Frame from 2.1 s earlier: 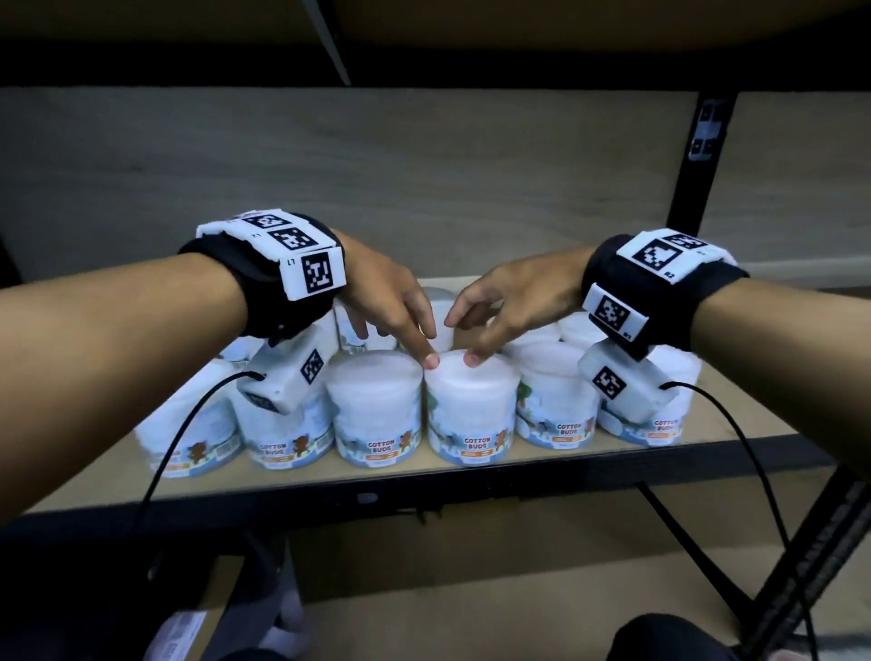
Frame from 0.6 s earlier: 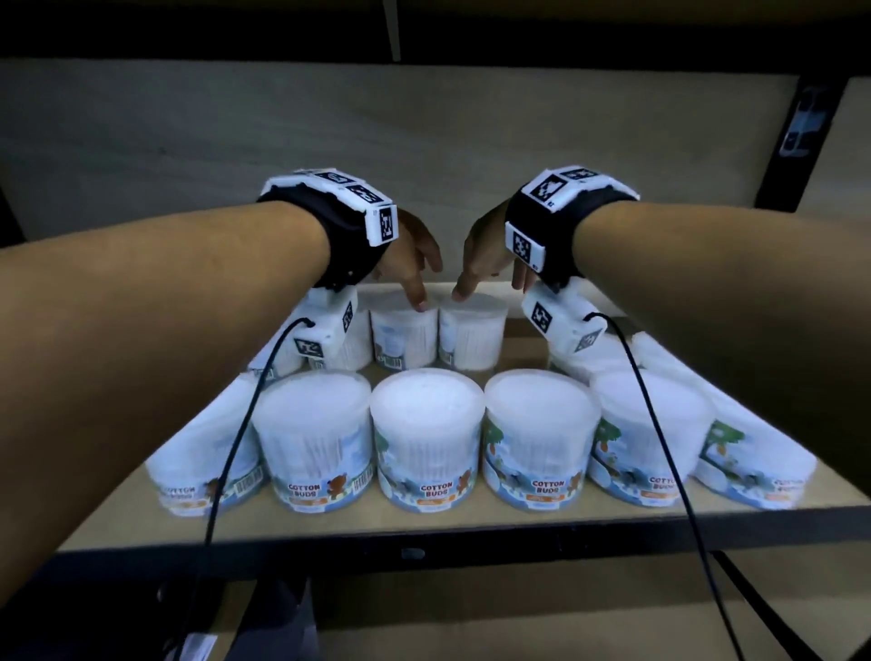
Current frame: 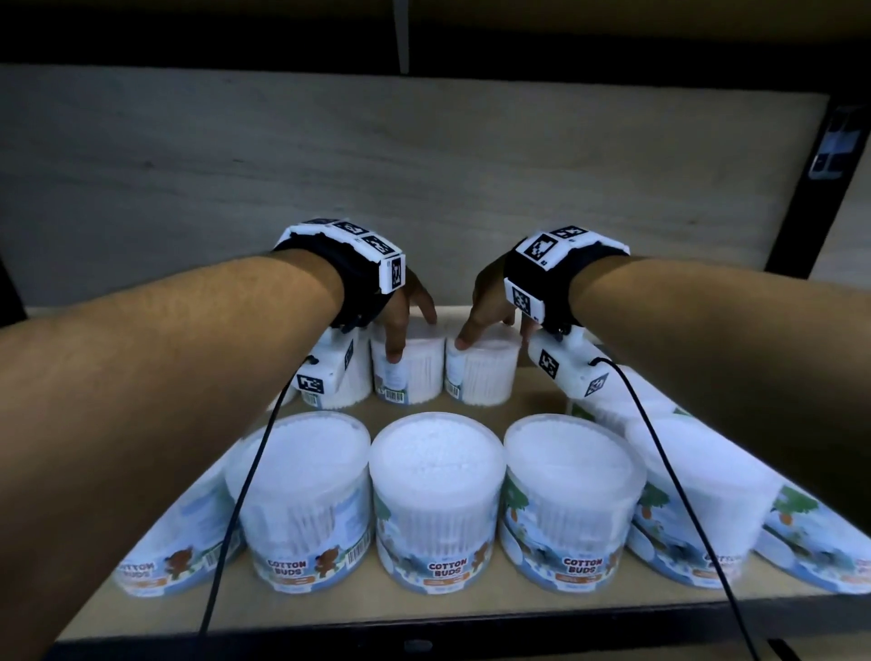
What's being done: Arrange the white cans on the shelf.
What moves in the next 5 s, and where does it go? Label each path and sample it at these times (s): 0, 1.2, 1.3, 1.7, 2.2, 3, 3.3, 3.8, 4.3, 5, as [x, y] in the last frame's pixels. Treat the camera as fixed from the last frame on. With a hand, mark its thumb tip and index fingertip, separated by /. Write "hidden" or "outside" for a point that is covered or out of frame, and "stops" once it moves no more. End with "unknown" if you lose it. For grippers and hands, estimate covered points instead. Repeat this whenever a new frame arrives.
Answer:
white cotton buds can: [408, 365] [417, 370] [417, 369] [416, 368] [416, 370] [419, 373] [420, 373] [423, 379] [424, 386] [427, 396]
white cotton buds can: [482, 367] [491, 369] [490, 369] [491, 368] [490, 368] [493, 370] [496, 370] [502, 380] [511, 385] [519, 388]
left hand: [390, 352]/[424, 314] [444, 356]/[420, 332] [443, 355]/[418, 330] [448, 355]/[430, 320] [423, 357]/[452, 315] [459, 351]/[426, 341] [470, 356]/[428, 343] [463, 354]/[431, 337] [466, 381]/[432, 349] [469, 398]/[442, 368]
right hand: [459, 339]/[485, 310] [500, 349]/[479, 318] [503, 353]/[471, 317] [457, 339]/[473, 314] [467, 343]/[487, 313] [506, 355]/[470, 322] [510, 358]/[470, 326] [493, 360]/[478, 341] [502, 379]/[482, 356] [512, 401]/[491, 377]

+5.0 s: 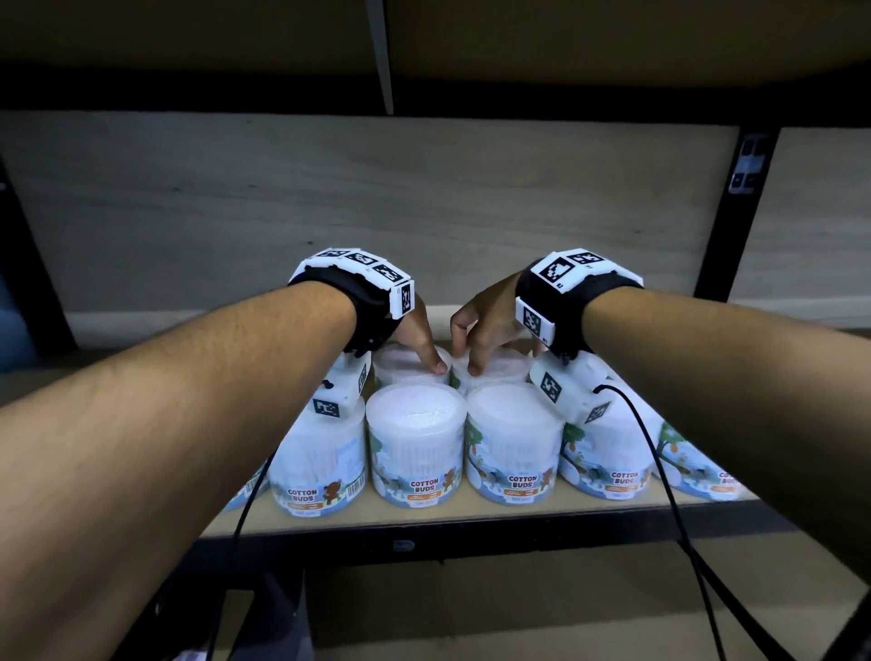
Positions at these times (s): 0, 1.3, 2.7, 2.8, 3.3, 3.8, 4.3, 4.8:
white cotton buds can: [490, 371] [514, 377] [514, 377] [514, 377] [514, 377] hidden hidden hidden
left hand: [444, 371]/[424, 352] [301, 298]/[305, 266] [275, 342]/[275, 319] [272, 349]/[270, 327] [276, 358]/[261, 339] [270, 347]/[272, 327] [273, 355]/[266, 340] [279, 356]/[268, 342]
right hand: [476, 371]/[461, 356] [344, 311]/[364, 290] [307, 347]/[313, 326] [309, 352]/[311, 334] [325, 357]/[301, 341] [286, 355]/[314, 332] [307, 346]/[302, 327] [336, 344]/[309, 332]

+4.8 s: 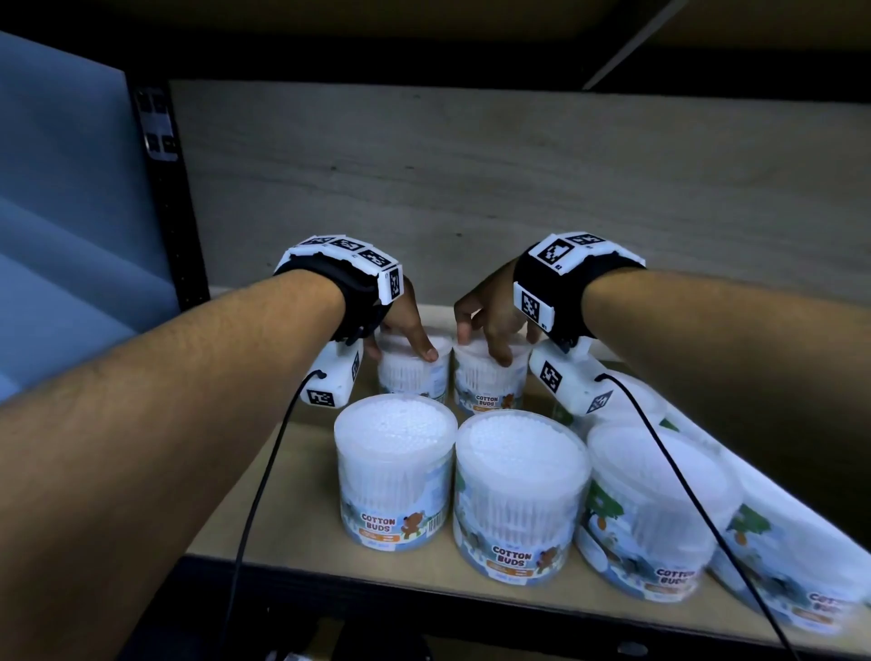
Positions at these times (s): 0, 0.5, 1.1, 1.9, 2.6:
white cotton buds can: [414, 367] [415, 372] [418, 379] [415, 384] [415, 386]
white cotton buds can: [490, 375] [492, 378] [506, 386] [511, 393] [515, 397]
left hand: [435, 361]/[414, 341] [436, 367]/[410, 349] [430, 387]/[425, 363] [438, 399]/[419, 368] [421, 400]/[418, 377]
right hand: [505, 356]/[466, 336] [503, 361]/[466, 338] [514, 386]/[477, 354] [503, 388]/[476, 364] [502, 395]/[477, 370]

